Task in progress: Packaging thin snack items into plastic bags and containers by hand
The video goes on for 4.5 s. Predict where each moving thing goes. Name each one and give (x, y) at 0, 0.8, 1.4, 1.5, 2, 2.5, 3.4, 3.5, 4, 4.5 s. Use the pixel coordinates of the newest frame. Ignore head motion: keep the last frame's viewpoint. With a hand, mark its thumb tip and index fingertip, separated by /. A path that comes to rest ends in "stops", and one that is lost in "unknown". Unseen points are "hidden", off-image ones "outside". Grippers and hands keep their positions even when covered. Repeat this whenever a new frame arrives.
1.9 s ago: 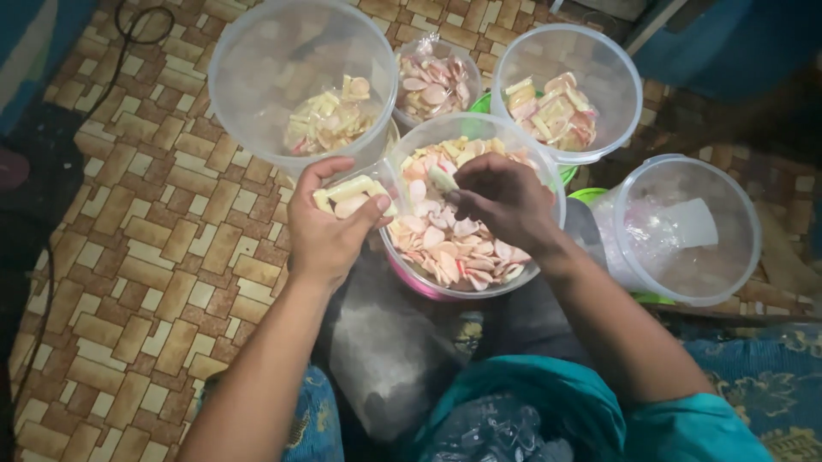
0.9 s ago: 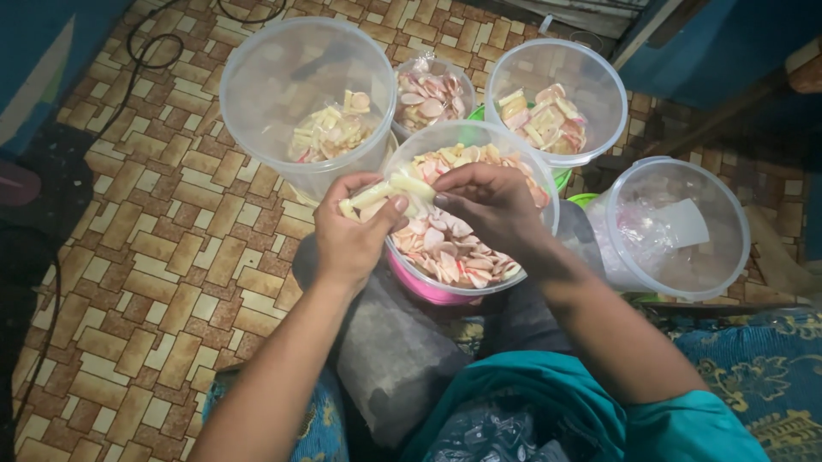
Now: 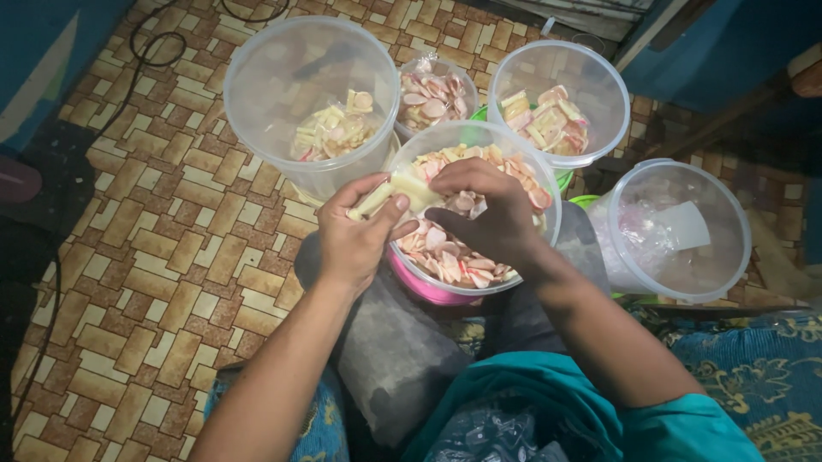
small clear plastic bag of snacks: (385, 196) (382, 195) (394, 200) (394, 204) (393, 202) (395, 202) (400, 203) (403, 206) (406, 211) (408, 212)
pale yellow snack stick: (416, 191) (412, 189) (423, 200) (424, 203) (417, 192) (415, 189) (425, 197) (429, 202) (427, 200) (418, 194)
left hand: (404, 194)/(386, 175) (403, 196)/(385, 171) (418, 207)/(399, 179) (422, 214)/(398, 175) (415, 202)/(395, 172) (415, 201)/(405, 179) (419, 213)/(410, 187) (422, 216)/(415, 193) (428, 217)/(423, 199) (412, 198)/(407, 183)
right hand: (427, 213)/(431, 187) (441, 196)/(427, 184) (440, 213)/(426, 187) (437, 220)/(423, 196) (430, 211)/(426, 189) (437, 197)/(428, 187) (444, 199)/(437, 186) (442, 205)/(431, 182) (445, 197)/(442, 199) (441, 213)/(435, 190)

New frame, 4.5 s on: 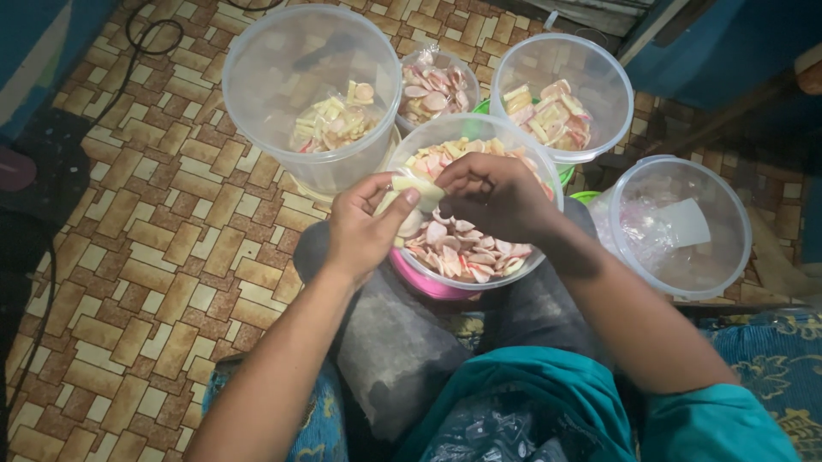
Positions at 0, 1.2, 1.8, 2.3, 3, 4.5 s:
small clear plastic bag of snacks: (410, 205) (411, 214) (410, 222) (412, 227) (416, 230) (411, 204)
pale yellow snack stick: (420, 187) (419, 190) (415, 206) (420, 212) (422, 221) (419, 192)
left hand: (414, 191)/(409, 176) (406, 180)/(409, 173) (402, 178)/(410, 178) (402, 177)/(413, 180) (418, 187)/(426, 193) (428, 217)/(413, 173)
right hand: (443, 207)/(437, 183) (439, 202)/(434, 178) (434, 214)/(432, 203) (437, 220)/(442, 214) (439, 231)/(449, 233) (441, 188)/(441, 187)

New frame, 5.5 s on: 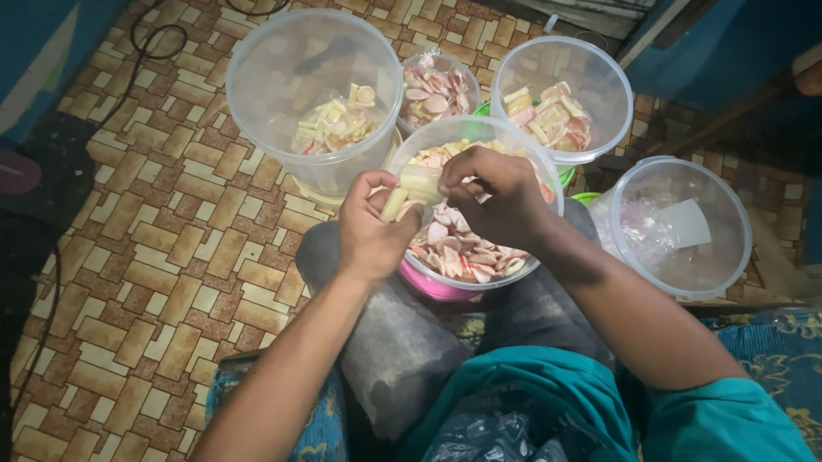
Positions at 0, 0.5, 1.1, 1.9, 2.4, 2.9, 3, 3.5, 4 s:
small clear plastic bag of snacks: (410, 194) (405, 195) (412, 196) (409, 200) (408, 206) (411, 212) (416, 218) (419, 211) (425, 222)
left hand: (423, 209)/(399, 183) (419, 203)/(411, 188) (420, 199)/(408, 173) (422, 191)/(416, 178) (419, 195)/(416, 181) (422, 198)/(414, 174) (422, 198)/(417, 180) (417, 189)/(415, 173) (420, 206)/(419, 205)
right hand: (445, 183)/(448, 183) (439, 186)/(442, 190) (444, 178)/(457, 185) (432, 183)/(439, 177) (428, 195)/(429, 181) (432, 194)/(431, 180) (432, 194)/(433, 183) (448, 197)/(459, 166) (444, 205)/(442, 190)

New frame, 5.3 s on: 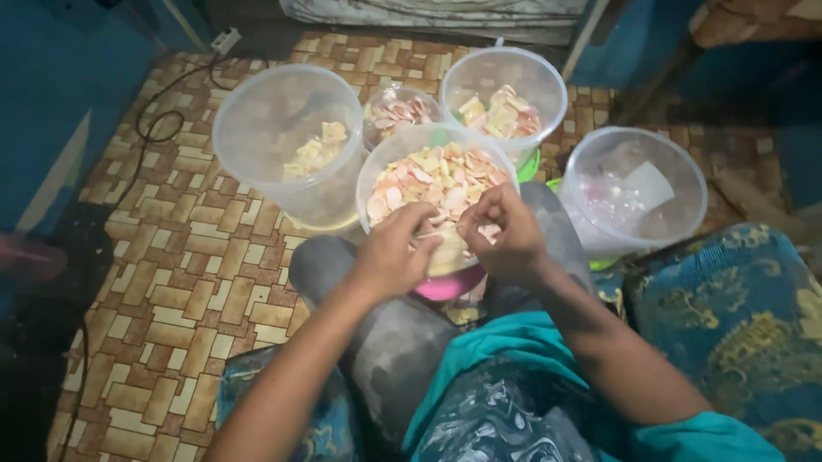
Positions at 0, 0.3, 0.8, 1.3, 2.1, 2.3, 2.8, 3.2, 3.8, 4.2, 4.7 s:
small clear plastic bag of snacks: (446, 249) (443, 254) (448, 254) (437, 251) (442, 252) (441, 252) (439, 248) (440, 243) (443, 226) (440, 236) (434, 247)
left hand: (439, 236)/(437, 215) (432, 231)/(435, 218) (440, 246)/(446, 228) (429, 253)/(428, 221) (433, 250)/(434, 221) (434, 253)/(434, 220) (421, 246)/(420, 210) (412, 241)/(403, 206) (420, 228)/(400, 208) (432, 240)/(421, 226) (429, 242)/(431, 228)
right hand: (465, 227)/(481, 209) (456, 235)/(465, 217) (454, 243)/(463, 235) (445, 249)/(452, 253) (442, 251)/(451, 253) (444, 251)/(451, 256) (457, 238)/(462, 250) (466, 229)/(480, 243) (463, 228)/(485, 238) (451, 241)/(446, 237) (444, 242)/(443, 241)

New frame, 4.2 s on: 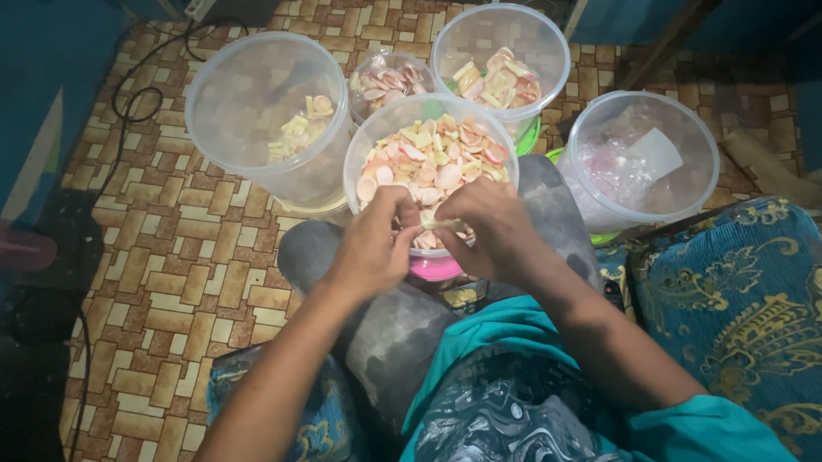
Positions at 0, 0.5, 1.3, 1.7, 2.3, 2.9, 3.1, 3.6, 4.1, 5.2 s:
small clear plastic bag of snacks: (430, 223) (424, 234) (428, 243) (429, 243) (426, 234) (434, 241) (435, 245) (429, 203) (400, 179) (559, 24)
left hand: (422, 227)/(410, 213) (418, 230)/(420, 215) (415, 232)/(407, 205) (419, 235)/(415, 211) (412, 221)/(408, 216) (417, 231)/(415, 227) (418, 220)/(409, 215) (419, 221)/(413, 201) (384, 192)/(370, 178) (574, 33)/outside
right hand: (442, 228)/(437, 224) (435, 229)/(434, 228) (431, 236)/(429, 234) (434, 233)/(437, 237) (441, 228)/(445, 229) (433, 237)/(441, 229) (439, 226)/(443, 236) (454, 171)/(454, 186) (537, 125)/(522, 98) outside

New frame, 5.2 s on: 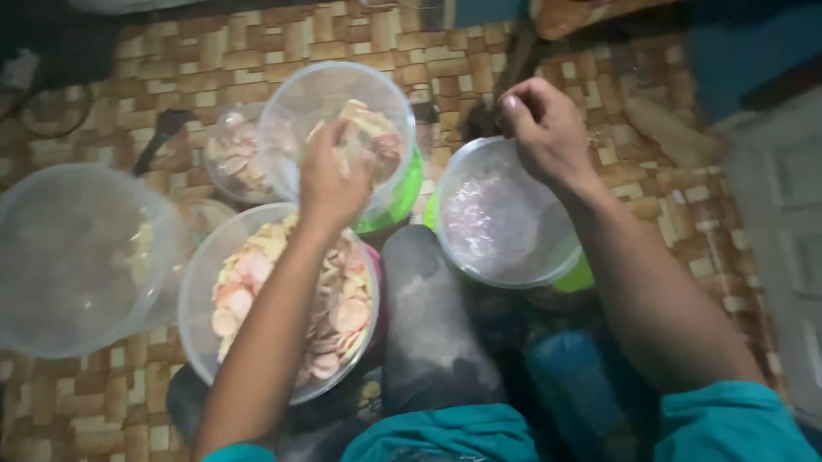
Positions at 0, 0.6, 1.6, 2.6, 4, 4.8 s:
empty small clear plastic bag: hidden hidden (474, 178) (460, 176) (258, 299) (224, 344)
left hand: (364, 157)/(347, 124) (483, 234)/(493, 213) (459, 176)/(459, 161) (439, 171)/(437, 166) (236, 291)/(238, 279) (195, 342)/(204, 346)
right hand: (510, 101)/(504, 108) (500, 79)/(494, 96) (473, 169)/(468, 160) (465, 170)/(468, 165) (255, 280)/(259, 272) (224, 331)/(227, 320)

